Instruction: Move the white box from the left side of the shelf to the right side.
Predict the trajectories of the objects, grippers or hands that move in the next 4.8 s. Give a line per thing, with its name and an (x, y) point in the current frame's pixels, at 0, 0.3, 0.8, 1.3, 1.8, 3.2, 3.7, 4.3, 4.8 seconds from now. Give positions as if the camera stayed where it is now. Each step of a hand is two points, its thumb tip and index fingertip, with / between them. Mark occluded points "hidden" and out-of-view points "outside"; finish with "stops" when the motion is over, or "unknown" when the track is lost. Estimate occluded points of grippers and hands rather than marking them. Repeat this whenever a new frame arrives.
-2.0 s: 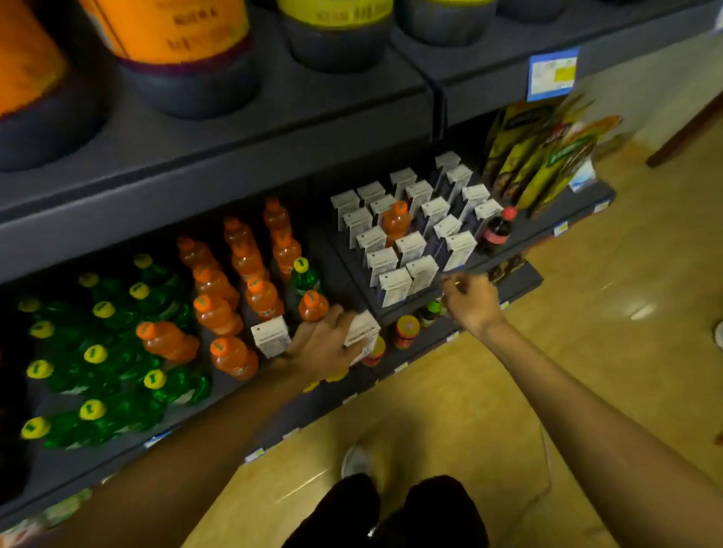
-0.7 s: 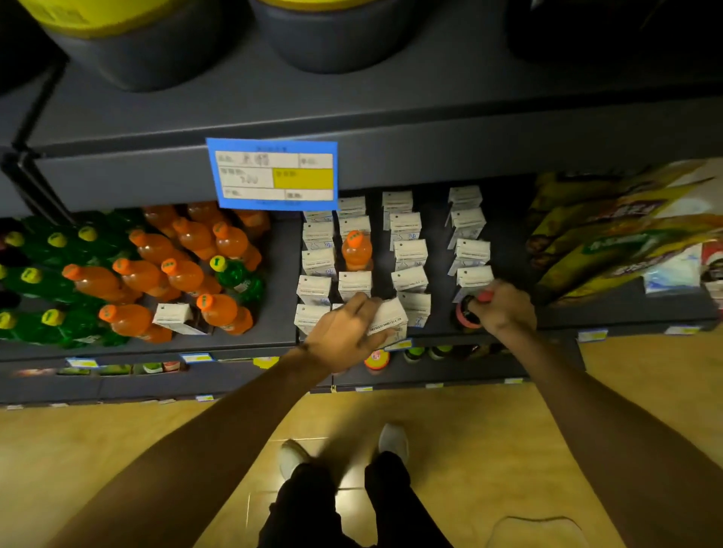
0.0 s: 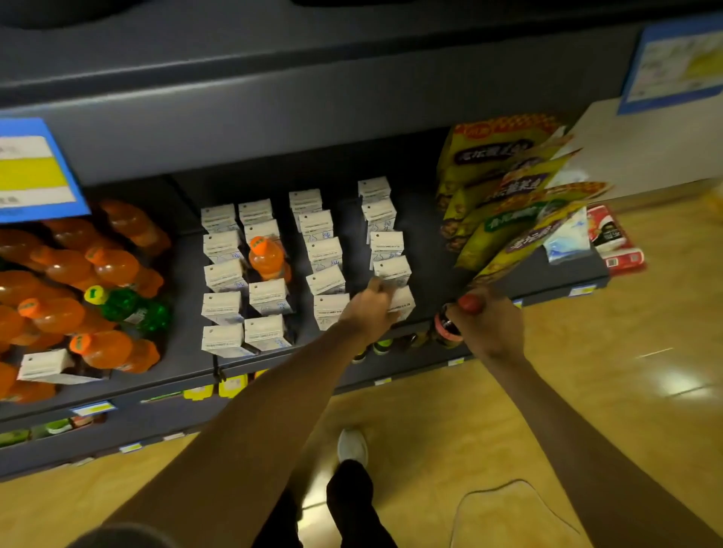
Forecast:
cola bottle with red cap: (452, 322) (445, 318) (427, 303) (272, 309) outside outside outside outside outside
left hand: (397, 311)/(393, 283) (401, 307)/(398, 281) (388, 313)/(386, 287) (219, 339)/(218, 326) outside outside outside outside outside
right hand: (451, 304)/(461, 305) (446, 297)/(454, 298) (421, 273)/(430, 281) (235, 264)/(276, 285) outside outside outside outside outside

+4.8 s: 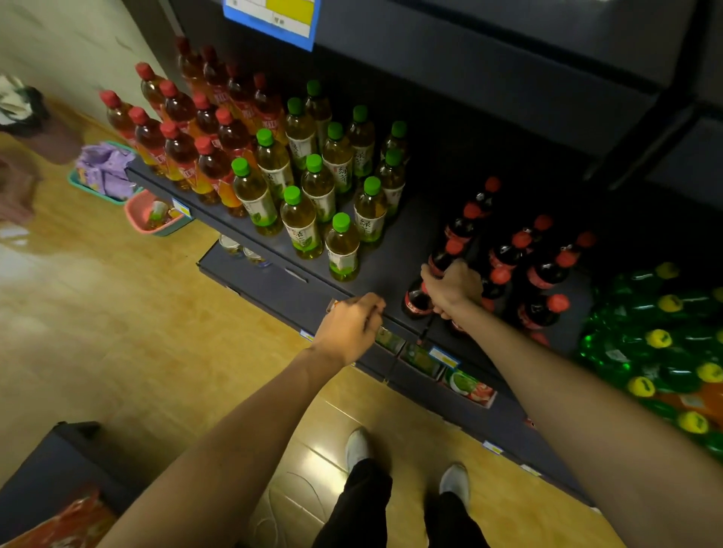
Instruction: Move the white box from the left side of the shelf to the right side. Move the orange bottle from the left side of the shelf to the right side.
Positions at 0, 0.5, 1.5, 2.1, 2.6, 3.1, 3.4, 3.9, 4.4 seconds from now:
orange soda bottle: outside outside outside (722, 411) (711, 401) outside outside outside outside
left hand: (377, 310)/(382, 302) (481, 342)/(480, 334) outside outside outside outside outside outside outside
right hand: (423, 261)/(441, 279) (561, 315)/(559, 337) outside outside outside outside outside outside outside

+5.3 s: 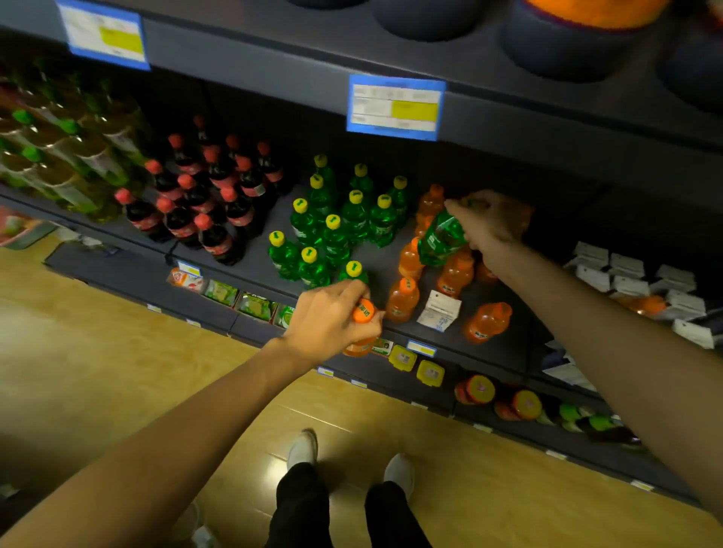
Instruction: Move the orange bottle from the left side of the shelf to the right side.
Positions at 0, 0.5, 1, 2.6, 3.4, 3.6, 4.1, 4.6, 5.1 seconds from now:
orange soda bottle: (361, 329) (286, 299) (288, 284) (511, 268) (502, 278) (500, 280) stops
green soda bottle: (442, 238) (365, 243) (364, 246) (370, 247) stops
left hand: (381, 312)/(361, 300) (305, 289)/(292, 279) (303, 282)/(292, 272) (544, 249)/(519, 249) unknown
right hand: (447, 199)/(462, 200) (362, 218)/(372, 221) (359, 224)/(369, 233) (592, 306)/(585, 304) (584, 315)/(579, 314) (584, 317)/(578, 316) (570, 306)/(566, 304) (528, 287)/(521, 287) (526, 298)/(519, 299)

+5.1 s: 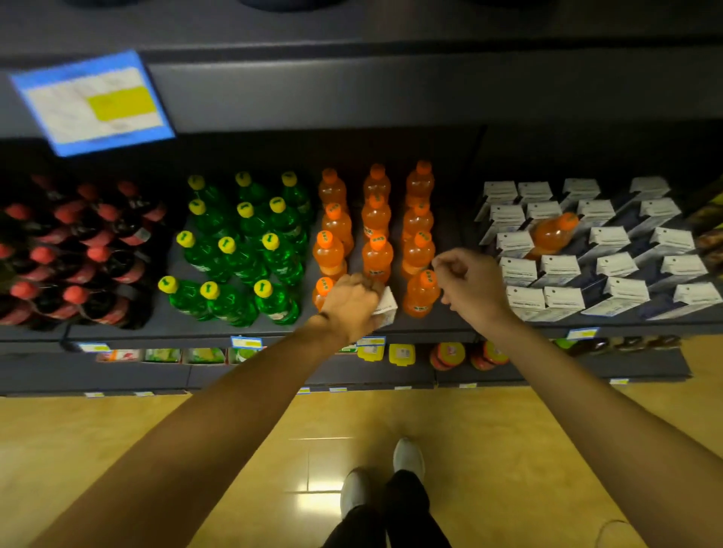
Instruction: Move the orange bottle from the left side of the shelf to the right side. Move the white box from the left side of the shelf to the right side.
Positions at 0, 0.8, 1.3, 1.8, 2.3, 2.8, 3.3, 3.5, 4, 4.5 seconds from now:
white box: (383, 307) (458, 312) (495, 295) (485, 301) (479, 320) (437, 342) (328, 365) (320, 364) (327, 358) (330, 357)
orange soda bottle: (552, 234) (552, 234) (552, 234) (557, 235) (585, 219) (540, 227) (384, 284) (376, 293) (374, 299) (369, 300)
left hand: (385, 313)/(378, 286) (479, 324)/(465, 285) (538, 300)/(499, 286) (530, 305)/(488, 289) (528, 327)/(483, 306) (470, 359)/(435, 332) (331, 394)/(308, 375) (321, 390)/(299, 370) (325, 377)/(307, 357) (329, 378)/(311, 351)
right hand: (437, 262)/(431, 265) (543, 267)/(535, 267) (577, 226)/(570, 233) (561, 230)/(561, 215) (592, 199)/(605, 188) (547, 173)/(545, 166) (377, 265)/(391, 248) (368, 271)/(387, 275) (363, 282)/(385, 256) (360, 274)/(384, 280)

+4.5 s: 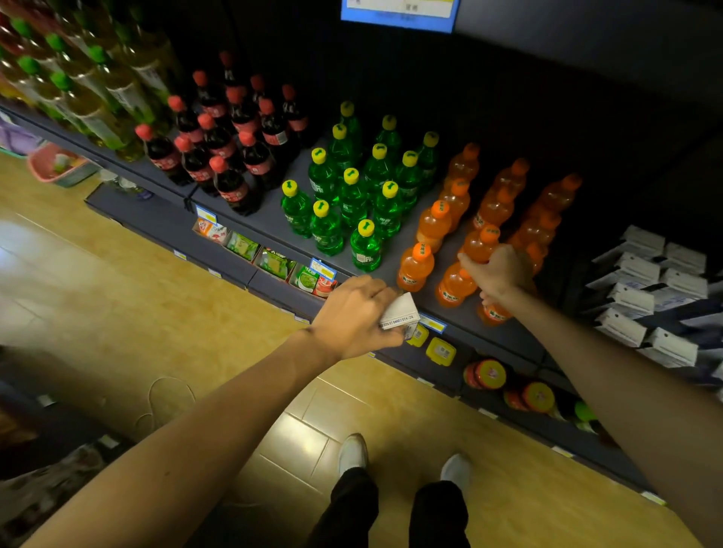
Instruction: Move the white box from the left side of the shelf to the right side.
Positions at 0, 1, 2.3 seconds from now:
white box: (399, 315) (668, 396) (682, 316)
orange soda bottle: (458, 284) (473, 288) (473, 288)
left hand: (401, 329)/(392, 300) (678, 424)/(670, 371) (609, 386)/(593, 363)
right hand: (463, 255)/(481, 272) (673, 420)/(682, 369) (690, 334)/(704, 311)

